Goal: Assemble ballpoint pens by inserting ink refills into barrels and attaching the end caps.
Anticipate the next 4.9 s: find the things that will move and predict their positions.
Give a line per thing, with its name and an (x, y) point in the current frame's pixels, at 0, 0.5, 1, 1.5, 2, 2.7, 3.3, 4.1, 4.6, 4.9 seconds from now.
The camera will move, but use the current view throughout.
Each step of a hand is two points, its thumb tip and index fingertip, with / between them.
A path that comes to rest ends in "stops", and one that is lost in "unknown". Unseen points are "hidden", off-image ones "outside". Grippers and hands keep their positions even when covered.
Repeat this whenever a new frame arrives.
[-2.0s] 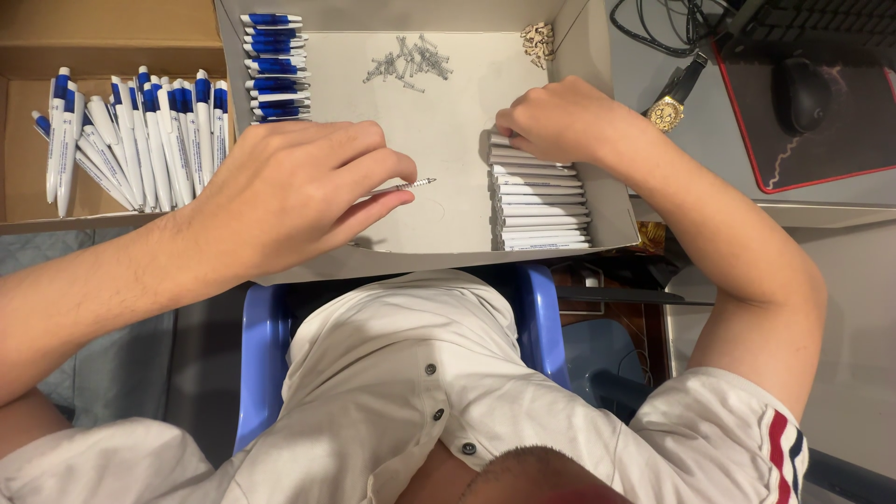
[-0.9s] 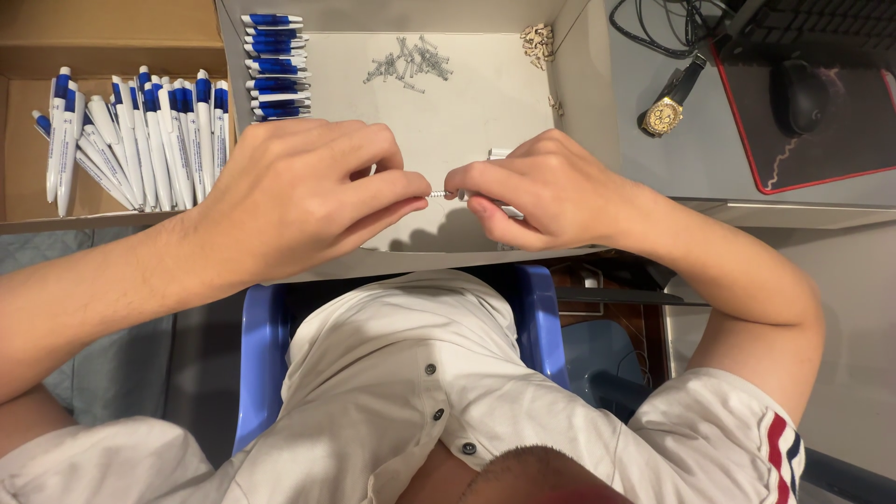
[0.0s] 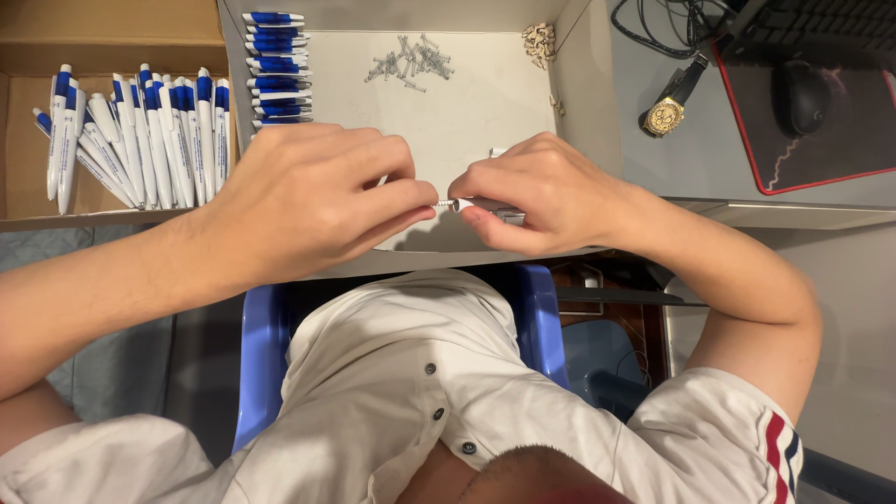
white pen barrel: (501, 213) (493, 214) (469, 216) (457, 221) (451, 212) (439, 209) (435, 210) (438, 218) stops
left hand: (433, 192)/(409, 194) (441, 203)/(424, 193) (444, 206)/(406, 211) (428, 213)/(401, 204) (442, 213)/(406, 200) (438, 210)/(408, 201) (434, 208)/(410, 203) (435, 216)/(411, 211) stops
right hand: (468, 209)/(464, 202) (458, 217)/(467, 210) (448, 229)/(476, 214) (512, 79)/(523, 85) (576, 79)/(575, 90) (577, 79)/(572, 93) (574, 77)/(567, 89) (557, 83)/(555, 91) (565, 81)/(567, 91) (570, 78)/(568, 92)

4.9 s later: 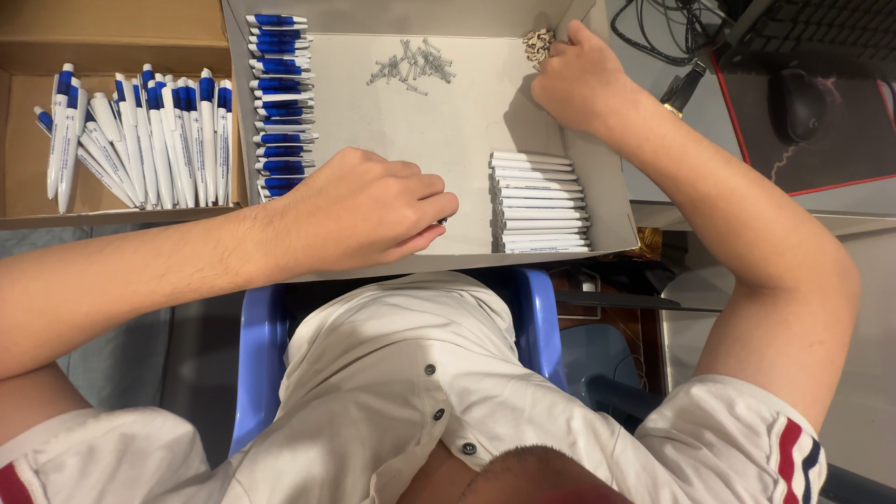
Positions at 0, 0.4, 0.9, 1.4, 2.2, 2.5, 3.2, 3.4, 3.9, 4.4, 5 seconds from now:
white pen barrel: (441, 221) (442, 220) (440, 220) (433, 223) (423, 220) (424, 220) (422, 218) (423, 217) hidden hidden hidden
left hand: (435, 220)/(414, 214) (435, 220)/(414, 215) (436, 220)/(415, 213) (434, 227)/(418, 227) (424, 230)/(422, 232) (424, 231)/(428, 235) (420, 228)/(437, 230) (418, 228)/(434, 226) (336, 167)/(323, 164) (264, 143)/(279, 168) (275, 144)/(282, 161)
right hand: (571, 83)/(569, 97) (573, 85)/(571, 100) (528, 83)/(548, 85) (497, 129)/(465, 118) (442, 228)/(456, 230) (443, 224)/(458, 227) (447, 224)/(456, 228) (450, 218)/(456, 226) (451, 225)/(432, 219) (448, 233)/(429, 228) (443, 227)/(429, 226)

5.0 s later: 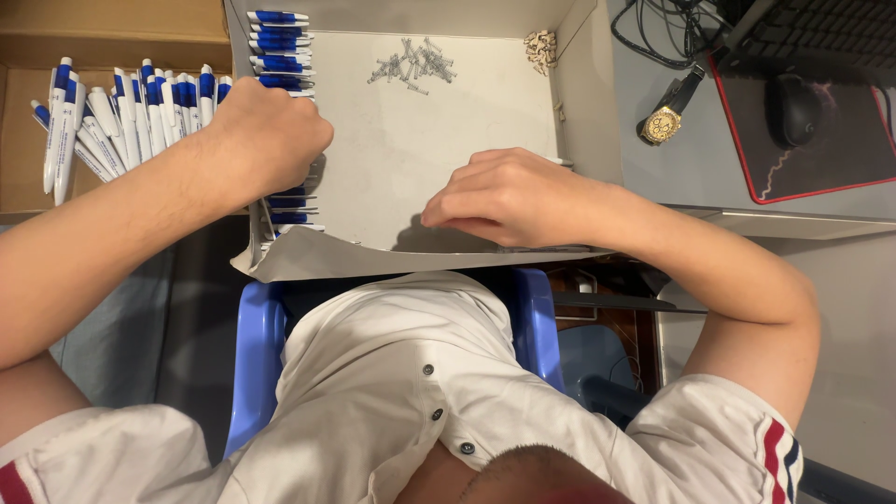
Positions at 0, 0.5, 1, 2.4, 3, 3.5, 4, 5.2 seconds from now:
blue pen cap with white clicker: hidden (361, 140) (410, 167) (442, 191) (447, 193) (441, 194) (397, 205) (391, 207)
left hand: (275, 139)/(282, 157) (340, 138)/(326, 136) (411, 178)/(404, 157) (430, 199)/(421, 197) (441, 207)/(423, 208) (437, 201)/(441, 190) (402, 209)/(413, 191) (420, 213)/(413, 196)
right hand: (443, 224)/(429, 223) (451, 195)/(427, 195) (463, 168)/(428, 158) (450, 205)/(469, 180) (453, 210)/(466, 185) (463, 204)/(478, 172) (537, 207)/(522, 201) (535, 183)/(523, 186)

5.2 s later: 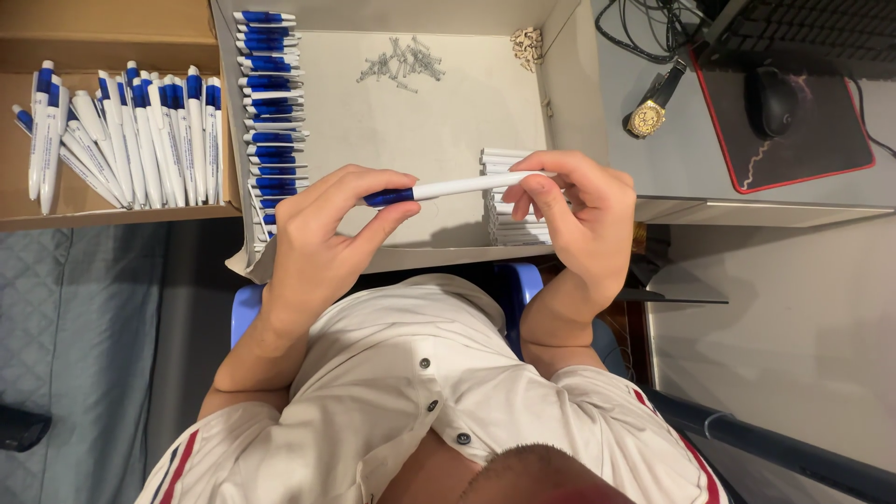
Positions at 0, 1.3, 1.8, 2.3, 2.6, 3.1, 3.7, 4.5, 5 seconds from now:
white pen barrel: (483, 182) (480, 194) (485, 194) (486, 201) stops
blue pen cap with white clicker: (388, 197) (385, 205) (388, 202) (391, 207) (392, 209) (394, 206) (397, 207) (401, 211) (392, 210)
left hand: (416, 203)/(409, 185) (404, 203)/(411, 198) (415, 203)/(420, 187) (415, 207)/(419, 190) (417, 210)/(420, 192) (407, 205)/(417, 191) (410, 207)/(418, 193) (412, 203)/(426, 209) (411, 209)/(407, 196)
right hand: (530, 170)/(518, 174) (521, 193)/(518, 179) (522, 194)/(517, 186) (529, 189)/(520, 209) (534, 184)/(526, 216) (538, 182)/(530, 222) (543, 184)/(540, 238) (580, 189)/(534, 232) (532, 206)/(527, 174)

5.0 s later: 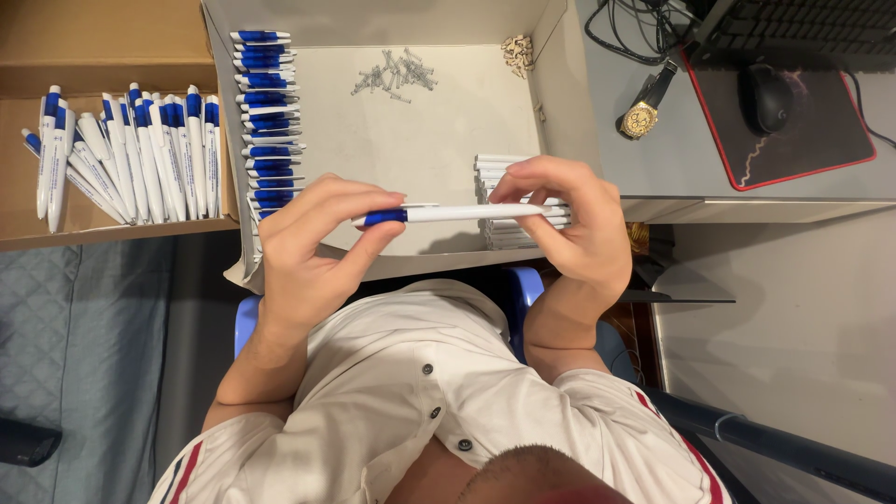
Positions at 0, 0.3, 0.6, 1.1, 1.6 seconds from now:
left hand: (401, 215)/(397, 202) (395, 215)/(389, 218) (392, 223)/(382, 253) (401, 227)/(386, 240) (414, 226)/(403, 220)
right hand: (523, 208)/(516, 177) (496, 216)/(510, 207) (499, 215)/(507, 211) (512, 201)/(508, 210) (540, 184)/(538, 227)

